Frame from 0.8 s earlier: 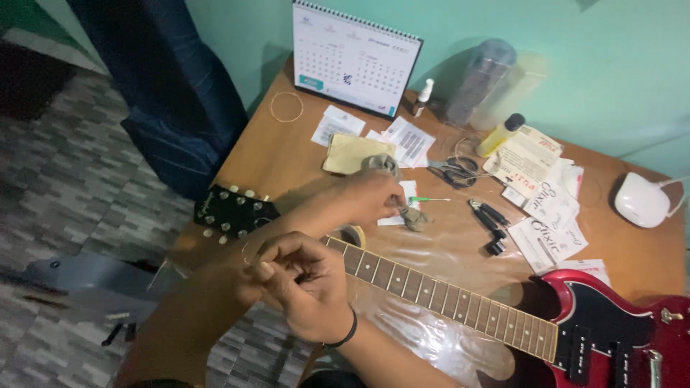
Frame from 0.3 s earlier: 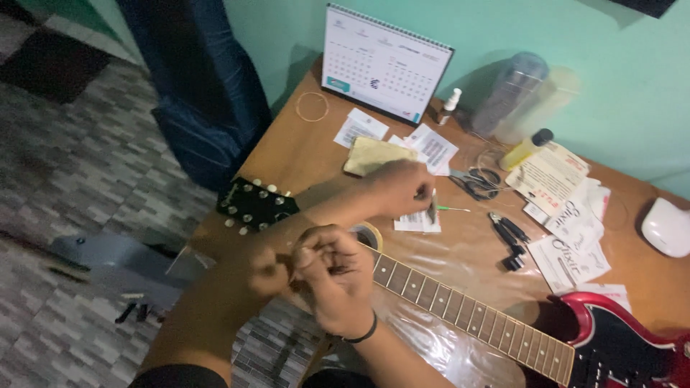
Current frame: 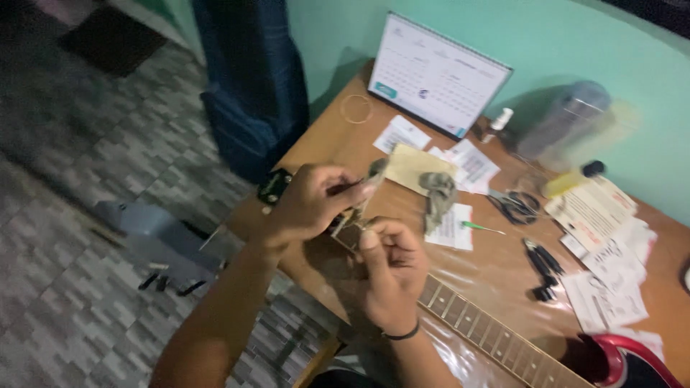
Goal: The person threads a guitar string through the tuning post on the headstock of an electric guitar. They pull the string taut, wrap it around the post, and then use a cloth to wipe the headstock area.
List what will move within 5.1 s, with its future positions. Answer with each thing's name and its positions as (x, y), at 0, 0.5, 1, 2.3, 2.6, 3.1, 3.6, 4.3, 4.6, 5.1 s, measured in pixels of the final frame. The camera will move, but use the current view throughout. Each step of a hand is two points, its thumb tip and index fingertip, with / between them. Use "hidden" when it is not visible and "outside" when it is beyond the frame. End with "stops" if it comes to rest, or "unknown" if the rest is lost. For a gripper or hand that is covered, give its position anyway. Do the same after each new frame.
small grey cloth: (372, 181) (307, 225) (295, 227) (292, 206) (299, 202) (302, 204) (297, 195) (290, 192) (298, 193) (300, 200)
left hand: (370, 189)/(358, 203) (302, 244)/(314, 238) (286, 244)/(301, 245) (290, 200)/(286, 197) (292, 192)/(285, 196) (294, 199)/(289, 205) (296, 195)/(293, 202) (292, 192)/(288, 201) (301, 196)/(298, 204) (304, 204)/(305, 213)
right hand: (367, 235)/(366, 237) (318, 241)/(317, 238) (309, 248)/(307, 241) (296, 221)/(308, 206) (316, 210)/(320, 204) (307, 215)/(315, 210) (314, 208)/(313, 208) (312, 205)/(313, 206) (313, 208)/(315, 208) (310, 212)/(310, 201)

